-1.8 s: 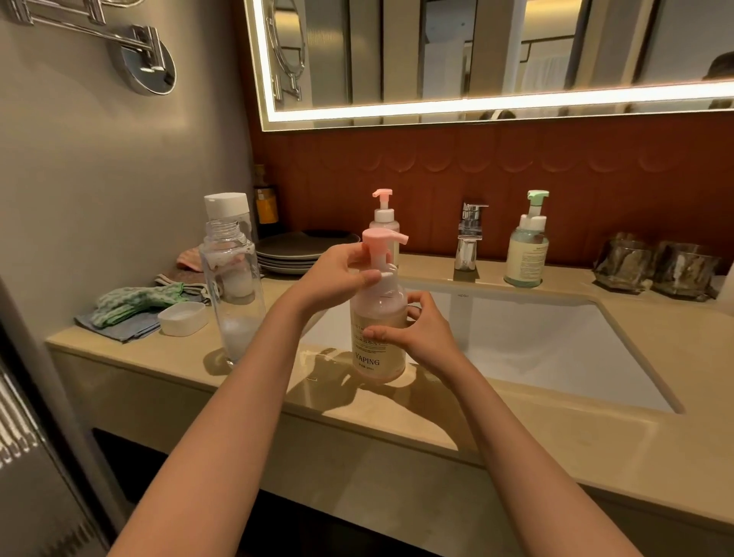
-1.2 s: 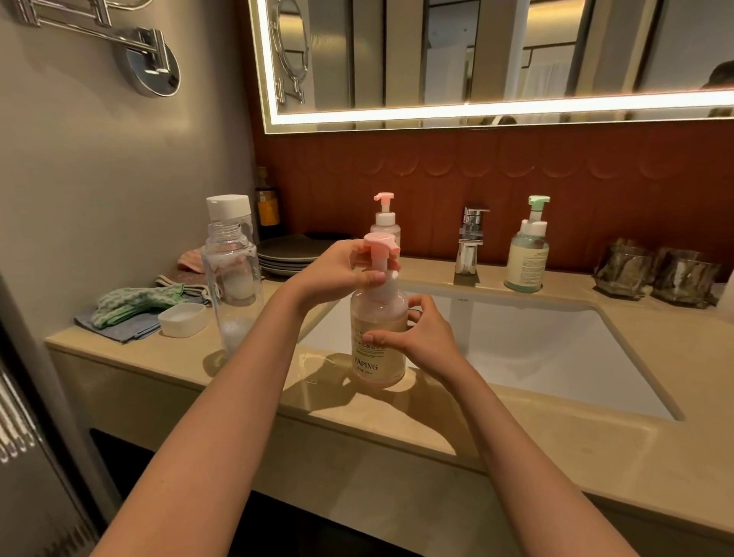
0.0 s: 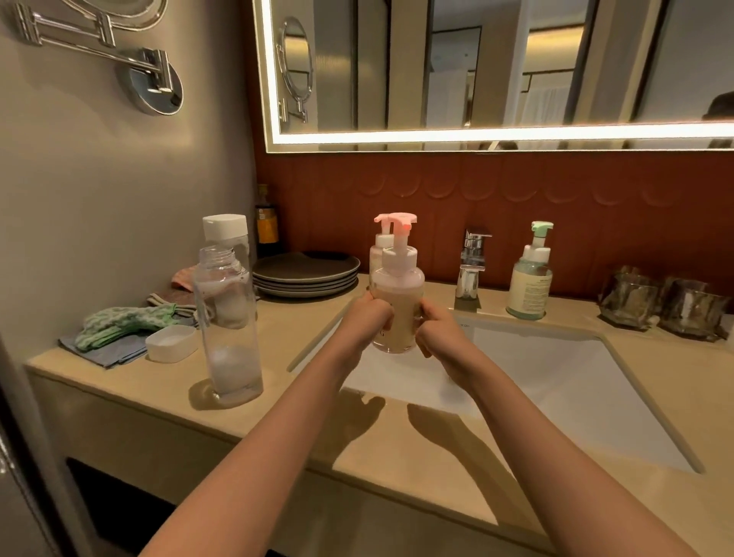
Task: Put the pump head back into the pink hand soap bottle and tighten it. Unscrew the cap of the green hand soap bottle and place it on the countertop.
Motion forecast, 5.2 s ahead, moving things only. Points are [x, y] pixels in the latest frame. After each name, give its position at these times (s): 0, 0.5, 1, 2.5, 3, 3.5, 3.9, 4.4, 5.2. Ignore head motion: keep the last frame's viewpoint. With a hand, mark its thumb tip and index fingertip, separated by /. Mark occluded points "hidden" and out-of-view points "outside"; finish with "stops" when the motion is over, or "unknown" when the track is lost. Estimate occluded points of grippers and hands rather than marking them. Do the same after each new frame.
pink hand soap pump bottle: [397, 301] [417, 273] [424, 270] stops
clear plastic water bottle: [228, 330] [228, 330] [228, 330] [228, 330] [224, 330] [234, 321] [239, 322] [250, 324] [244, 325]
white bottle cap: [173, 342] [173, 342] [173, 342] [173, 342] [173, 342] [180, 338] [187, 342] [191, 294] [243, 249]
left hand: [390, 327]/[398, 302] [415, 285]/[415, 276] [413, 280]/[413, 281] [294, 348]/[311, 335] [174, 355]/[196, 344] [190, 348]/[145, 329] [198, 354]/[158, 344] [191, 311]/[167, 273] [264, 257]/[259, 229]
right hand: [420, 339]/[402, 300] [428, 293]/[418, 276] [430, 292]/[432, 276] [318, 339]/[317, 315] [209, 348]/[241, 298] [200, 325]/[243, 286] [216, 334]/[252, 295] [227, 337]/[263, 292] [230, 339]/[264, 292]

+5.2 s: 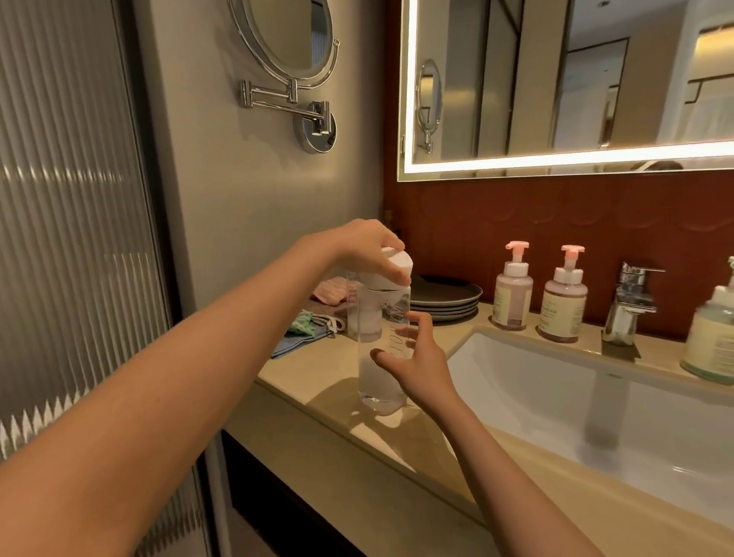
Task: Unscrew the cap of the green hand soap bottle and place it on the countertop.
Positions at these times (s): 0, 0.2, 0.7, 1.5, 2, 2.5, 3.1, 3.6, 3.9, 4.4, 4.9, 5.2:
clear plastic water bottle: [383, 338] [382, 339] [383, 339] [383, 339] [403, 321] [411, 299] [396, 289] stops
white bottle cap: [388, 266] [388, 269] [385, 275] [389, 274] [409, 263] [416, 251] [399, 245] [397, 244] [390, 242] [390, 242] [390, 242] hidden
left hand: [412, 275]/[405, 249] [396, 276]/[411, 263] [423, 263]/[391, 263] [387, 274]/[413, 261] [401, 260]/[423, 241] [407, 249]/[423, 237] [390, 237]/[400, 237] [386, 244]/[399, 234] [423, 247]/[430, 228] [521, 322]/[530, 307] [697, 352]/[695, 338] [730, 351]/[708, 330]
right hand: [372, 349]/[402, 308] [370, 348]/[404, 309] [370, 348]/[402, 310] [373, 348]/[402, 308] [390, 324]/[421, 293] [401, 301]/[425, 279] [386, 294]/[404, 272] [390, 300]/[406, 275] [428, 298]/[430, 292] [549, 336]/[542, 329] [716, 356]/[713, 351] outside

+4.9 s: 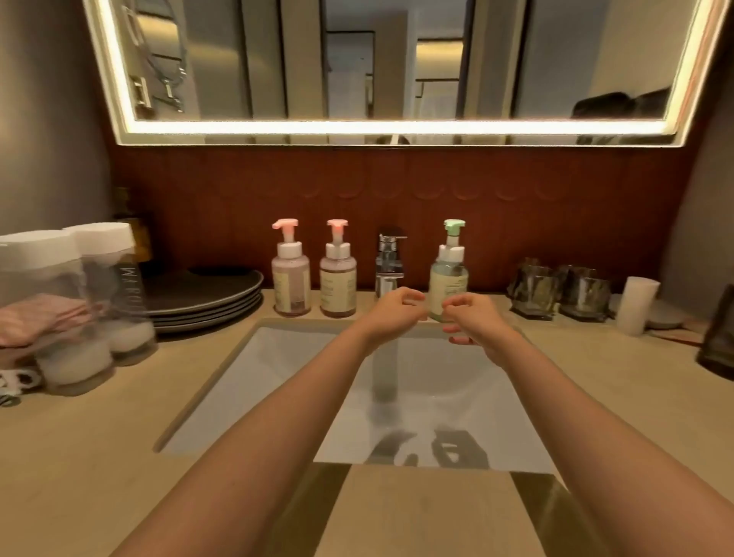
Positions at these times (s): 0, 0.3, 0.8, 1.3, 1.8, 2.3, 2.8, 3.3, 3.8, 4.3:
green hand soap bottle: [447, 289] [447, 289] [445, 293] [477, 297] [627, 375] outside outside outside outside outside
green and white pump head: [452, 241] [452, 241] [450, 241] [484, 239] [657, 282] outside outside outside outside outside
left hand: [428, 312]/[427, 297] [449, 300]/[436, 284] [443, 275]/[423, 271] [475, 278]/[464, 279] [621, 329]/[601, 334] outside outside outside outside outside
right hand: [441, 309]/[439, 304] [468, 299]/[472, 290] [442, 285]/[467, 269] [467, 281]/[491, 270] [601, 335]/[644, 317] [717, 380]/outside [730, 383]/outside [731, 382]/outside stops

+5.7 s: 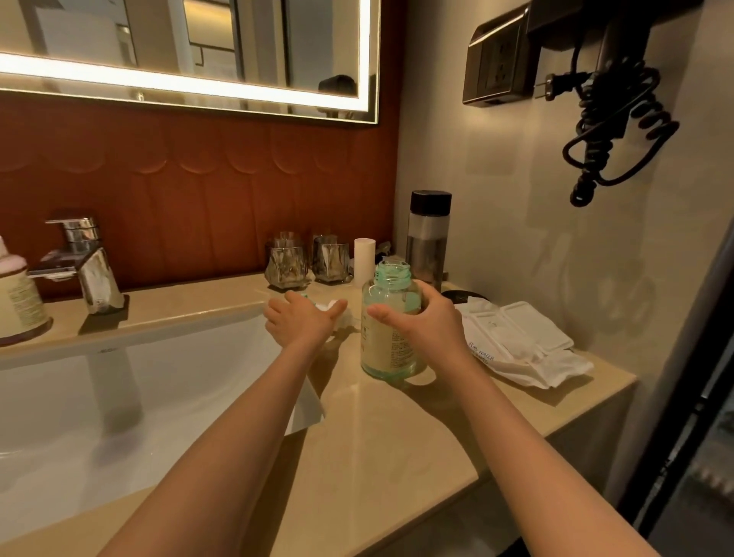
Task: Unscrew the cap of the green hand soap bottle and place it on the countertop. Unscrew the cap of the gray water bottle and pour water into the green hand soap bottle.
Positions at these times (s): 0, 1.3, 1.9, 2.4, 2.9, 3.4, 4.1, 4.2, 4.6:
gray translucent water bottle: [427, 245] [424, 252] [371, 207] [280, 254] [359, 354] [384, 359] stops
black bottle cap: [430, 203] [427, 203] [376, 139] [276, 149] [361, 245] [410, 255] [404, 251] [400, 251] [391, 249]
left hand: [341, 297]/[289, 301] [428, 236]/[401, 222] [394, 177]/[372, 169] [312, 201]/[284, 187] [401, 295]/[361, 275] [417, 220]/[435, 225] [451, 242]/[380, 224] [433, 219]/[351, 220] [402, 202]/[370, 198]
right hand: [370, 302]/[404, 275] [438, 243]/[446, 229] [401, 195]/[396, 170] [275, 243]/[286, 208] [344, 316]/[379, 278] [372, 329]/[410, 281] [358, 332]/[404, 290] [358, 331]/[404, 287] [358, 331]/[410, 284]

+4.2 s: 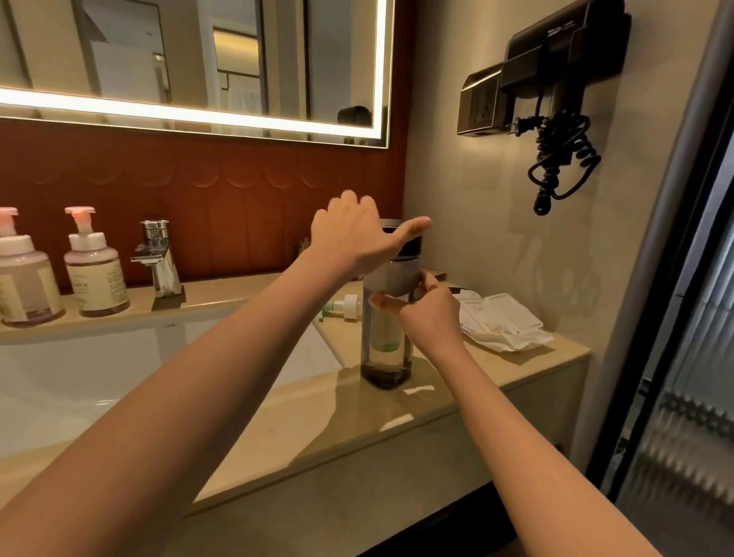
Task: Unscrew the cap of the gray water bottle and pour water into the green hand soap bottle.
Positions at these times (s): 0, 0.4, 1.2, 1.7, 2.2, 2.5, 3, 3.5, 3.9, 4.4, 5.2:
green hand soap bottle: [399, 307] [399, 307] [399, 307] [399, 307] [399, 307] [399, 307] [399, 307] [399, 307] [379, 318] [369, 317] [367, 317]
gray translucent water bottle: [390, 312] [388, 311] [391, 307] [398, 307] [392, 304] [388, 300] [378, 301] [364, 299] [329, 299] [300, 295] [291, 288]
black bottle cap: [400, 238] [396, 236] [400, 209] [337, 318] [349, 320] [342, 316] stops
left hand: [422, 218]/[368, 220] [402, 207]/[382, 206] [419, 195]/[387, 205] [351, 308]/[324, 304] [355, 330]/[332, 304] [364, 302]/[360, 264] [401, 307]/[380, 271] [398, 290]/[353, 265] [359, 296]/[332, 274] [331, 306]/[313, 272] [319, 301]/[320, 263]
right hand: [373, 293]/[405, 269] [372, 293]/[409, 267] [373, 289]/[407, 264] [381, 282]/[417, 262] [379, 286]/[408, 257] [377, 282]/[404, 253] [421, 283]/[427, 259] [386, 300]/[413, 276] [358, 310]/[392, 279] [349, 309]/[381, 280] [348, 310]/[378, 280]

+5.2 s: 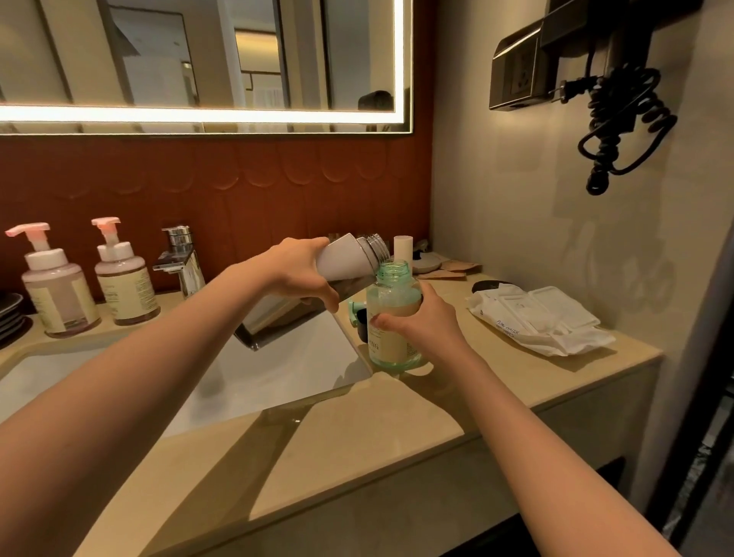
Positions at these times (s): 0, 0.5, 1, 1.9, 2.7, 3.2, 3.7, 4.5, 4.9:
gray translucent water bottle: [310, 293] [309, 287] [309, 281] [307, 278] stops

